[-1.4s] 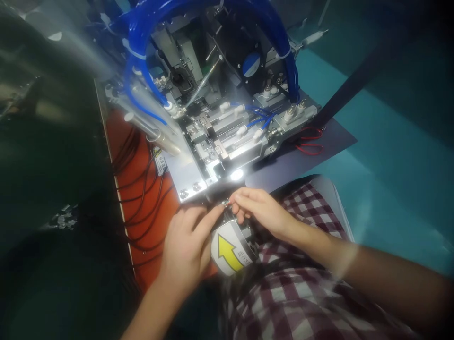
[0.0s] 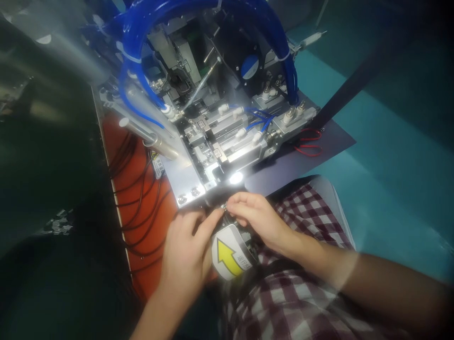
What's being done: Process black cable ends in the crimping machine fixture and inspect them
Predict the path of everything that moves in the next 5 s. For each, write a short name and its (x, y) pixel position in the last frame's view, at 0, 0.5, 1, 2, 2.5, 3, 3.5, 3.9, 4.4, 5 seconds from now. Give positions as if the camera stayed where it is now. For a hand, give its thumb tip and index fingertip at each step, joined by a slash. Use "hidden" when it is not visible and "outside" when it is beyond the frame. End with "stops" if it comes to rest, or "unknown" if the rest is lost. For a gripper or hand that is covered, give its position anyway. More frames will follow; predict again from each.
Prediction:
black cable: (220, 211) (220, 210) (221, 208) (217, 212) (204, 223) (205, 222) (204, 222) (192, 228) (191, 226) (180, 207)
left hand: (204, 230)/(221, 211) (208, 229)/(220, 210) (205, 231)/(221, 212) (201, 230)/(217, 215) (180, 242)/(197, 231) (180, 240)/(195, 230) (179, 240)/(195, 230) (171, 247)/(186, 238) (162, 253)/(182, 241) (158, 229)/(175, 216)
right hand: (226, 206)/(229, 213) (225, 203)/(227, 210) (224, 204)/(230, 212) (222, 203)/(230, 215) (223, 205)/(230, 214) (225, 206)/(232, 213) (228, 204)/(237, 211) (285, 217)/(292, 229) (279, 238)/(289, 250) (272, 260)/(285, 270)

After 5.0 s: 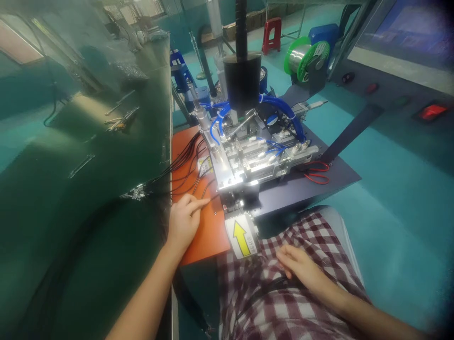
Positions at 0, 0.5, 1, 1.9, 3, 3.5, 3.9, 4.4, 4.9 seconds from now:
black cable: (211, 198) (210, 197) (211, 195) (202, 204) stops
black cable: hidden hidden hidden (197, 308) (237, 225) (236, 218) (236, 224) (234, 226) (240, 232)
left hand: (198, 205)/(209, 201) (197, 205)/(209, 201) (199, 203)/(210, 199) (187, 302)/(193, 307) (238, 231)/(239, 237) (239, 223)/(240, 219) (239, 227)/(238, 229) (236, 230)/(234, 231) (241, 238)/(243, 243)
right hand: (273, 250)/(284, 265) (273, 260)/(287, 272) (273, 260)/(285, 273) (264, 274)/(275, 282) (246, 226)/(248, 228) (242, 218)/(244, 224) (243, 221)/(242, 227) (238, 225)/(243, 230) (248, 227)/(250, 233)

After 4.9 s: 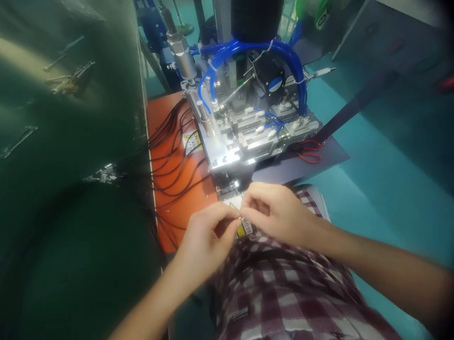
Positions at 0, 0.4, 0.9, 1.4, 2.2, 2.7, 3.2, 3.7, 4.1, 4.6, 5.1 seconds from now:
black cable: (238, 215) (235, 209) (231, 202) (227, 202) (228, 202) (226, 194) (228, 198) (230, 207) (224, 191) (224, 194) (226, 197)
left hand: (239, 222)/(240, 227) (236, 213)/(238, 217) (231, 207)/(233, 211) (227, 205)/(229, 207) (228, 197)/(226, 206) (229, 192)/(226, 202) (232, 198)/(223, 200) (236, 210)/(230, 216) (225, 193)/(223, 202) stops
right hand: (246, 210)/(249, 217) (246, 199)/(246, 208) (236, 200)/(239, 205) (237, 208)/(236, 217) (236, 208)/(239, 218) (240, 195)/(234, 193) (230, 194)/(237, 202) (235, 201)/(231, 210) (238, 199)/(228, 193) (235, 201)/(227, 192) (234, 202)/(232, 202)

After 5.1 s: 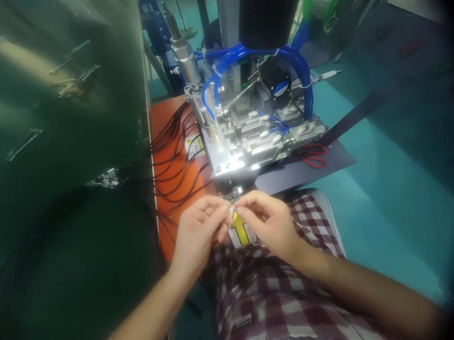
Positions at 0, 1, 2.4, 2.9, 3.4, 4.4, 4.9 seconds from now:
black cable: (230, 206) (229, 205) (231, 206) (232, 209) (231, 210) (238, 198) (229, 196)
left hand: (228, 205)/(226, 211) (229, 206)/(226, 210) (233, 208)/(229, 215) (232, 209)/(230, 216) (230, 211)/(229, 216) (238, 205)/(232, 197) (222, 202)/(227, 199)
right hand: (238, 211)/(236, 211) (232, 209)/(235, 213) (240, 204)/(238, 207) (236, 211)/(238, 212) (233, 207)/(237, 215) (243, 191)/(247, 198) (245, 186)/(246, 193)

